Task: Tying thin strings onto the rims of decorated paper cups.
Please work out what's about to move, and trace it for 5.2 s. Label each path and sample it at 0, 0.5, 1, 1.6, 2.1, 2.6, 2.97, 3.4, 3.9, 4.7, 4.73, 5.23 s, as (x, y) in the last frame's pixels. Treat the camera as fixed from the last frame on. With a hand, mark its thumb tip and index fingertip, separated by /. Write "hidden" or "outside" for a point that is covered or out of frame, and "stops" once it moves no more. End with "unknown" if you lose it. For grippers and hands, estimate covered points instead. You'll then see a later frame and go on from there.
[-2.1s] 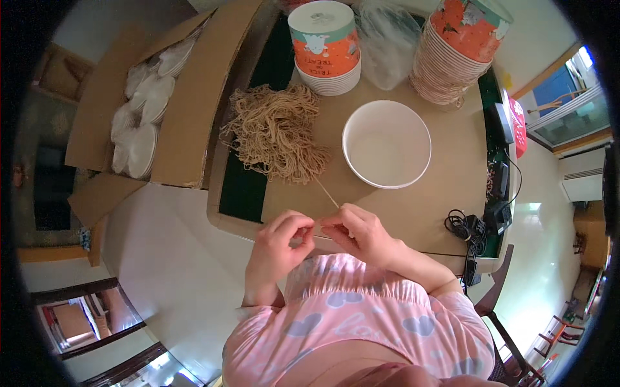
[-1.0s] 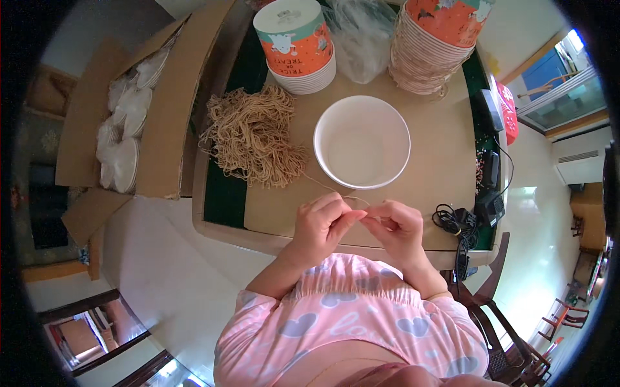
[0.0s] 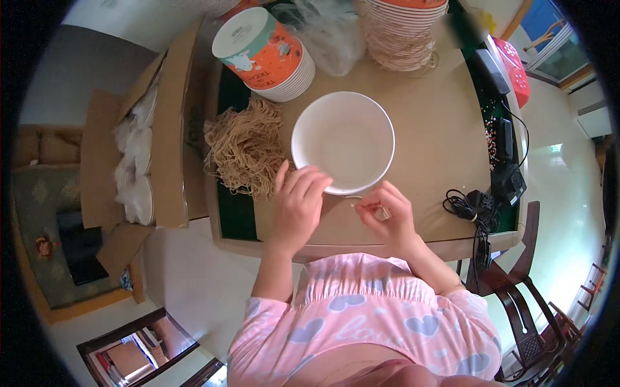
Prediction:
orange paper cup with white interior: (343, 143) (329, 135) (333, 141) (335, 142) (330, 146) (313, 179) (304, 185) stops
thin tan string: (363, 200) (360, 199) (364, 200) (366, 199) (374, 175) (362, 190) (369, 187) (369, 190) (368, 191) (368, 190) (367, 190) (351, 190)
left hand: (323, 189)/(328, 181) (340, 174)/(344, 161) (346, 183)/(357, 160) (358, 180)/(369, 165) (359, 163)/(360, 161) (351, 171)/(357, 171) (365, 179)/(358, 171) (367, 180)/(366, 177) (365, 177)/(356, 178) (356, 197)/(357, 190) (357, 197)/(355, 190) (349, 174)/(354, 184)
right hand: (359, 208)/(364, 204) (362, 169)/(366, 166) (367, 172)/(369, 170) (372, 175)/(374, 170) (371, 197)/(375, 191) (363, 181)/(366, 167) (364, 171)/(363, 163) (367, 163)/(365, 159) (365, 166)/(371, 168) (366, 174)/(370, 174) (366, 175)/(370, 175) (357, 187)/(357, 179)

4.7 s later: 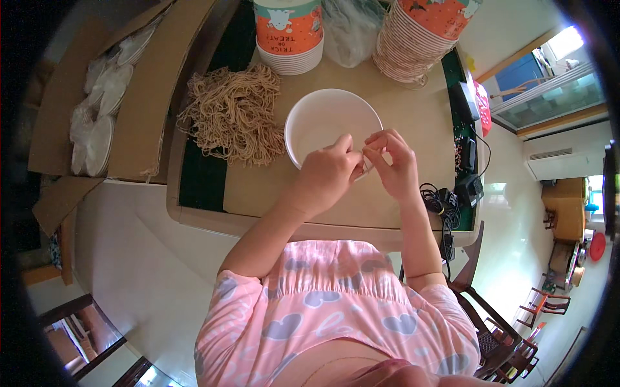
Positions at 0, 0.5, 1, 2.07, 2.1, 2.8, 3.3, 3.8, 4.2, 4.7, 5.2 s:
thin tan string: (365, 164) (353, 160) (357, 163) (345, 160) (345, 160) (345, 156) stops
left hand: (354, 169)/(352, 163) (354, 145)/(357, 155) (353, 153)/(353, 152) (339, 155)/(341, 150) stops
right hand: (366, 151)/(370, 151) (357, 159)/(360, 151) (361, 160)/(363, 150) (353, 167)/(357, 162) (353, 166)/(356, 163) (350, 161)/(355, 160) (352, 161)/(356, 160) (352, 162)/(357, 163) (352, 160)/(355, 158) stops

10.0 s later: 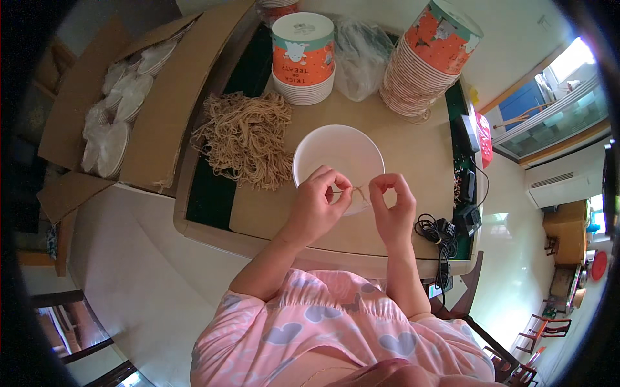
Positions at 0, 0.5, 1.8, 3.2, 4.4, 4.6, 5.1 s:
thin tan string: (357, 190) (355, 185) (360, 179) (382, 175) (383, 174) (384, 176) (374, 172)
left hand: (349, 192)/(345, 189) (348, 189)/(345, 184) (352, 173)/(346, 168) (371, 189)/(371, 184) (379, 180)/(370, 183) (378, 180)/(370, 183) (366, 176)/(359, 170)
right hand: (365, 190)/(371, 185) (364, 193)/(369, 187) (367, 187)/(364, 188) (393, 160)/(393, 161) (399, 180)/(402, 172) (398, 179)/(403, 174) (396, 161)/(398, 159)

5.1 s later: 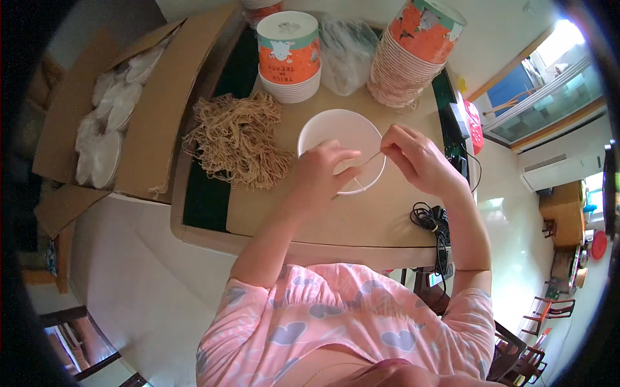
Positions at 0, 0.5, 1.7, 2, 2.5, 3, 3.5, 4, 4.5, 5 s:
thin tan string: (366, 163) (353, 180) (362, 169) (359, 169) (361, 165) (361, 170) (359, 167) (358, 162) stops
left hand: (359, 167)/(351, 162) (332, 185)/(342, 165) (360, 172)/(354, 169) (360, 170)/(354, 170) (357, 173)/(347, 165) (336, 173)/(342, 175) (344, 171)/(353, 165) (355, 163)/(350, 163) (355, 158)/(354, 165) (350, 163)/(350, 162)
right hand: (388, 150)/(389, 149) (368, 168)/(369, 165) (369, 169)/(365, 154) (368, 168)/(367, 162) (365, 155)/(368, 153) (363, 152)/(366, 156) (360, 152)/(364, 160) (362, 162)/(361, 160) stops

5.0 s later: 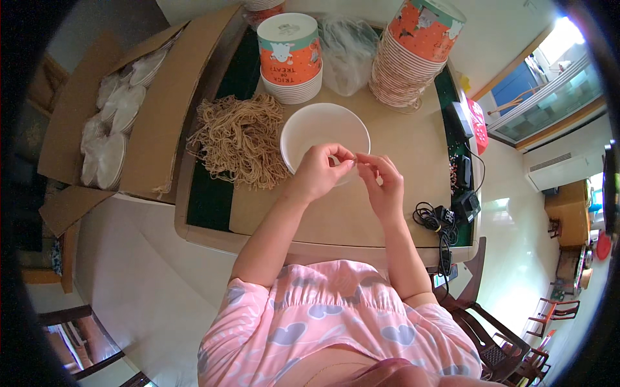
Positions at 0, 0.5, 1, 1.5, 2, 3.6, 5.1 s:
thin tan string: (356, 163) (356, 164) (356, 165) (352, 162) (346, 166) (339, 167) (338, 165)
left hand: (351, 163)/(351, 162) (351, 165)/(349, 166) (351, 169)/(349, 164) (348, 165)/(350, 160) (341, 166)/(343, 162) (333, 165)/(336, 160) (332, 160)/(329, 158)
right hand: (361, 166)/(359, 157) (358, 164)/(361, 164) (358, 166)/(362, 164) (355, 169)/(360, 164) (349, 175)/(353, 165) (343, 174)/(346, 169) (344, 173)/(347, 172)

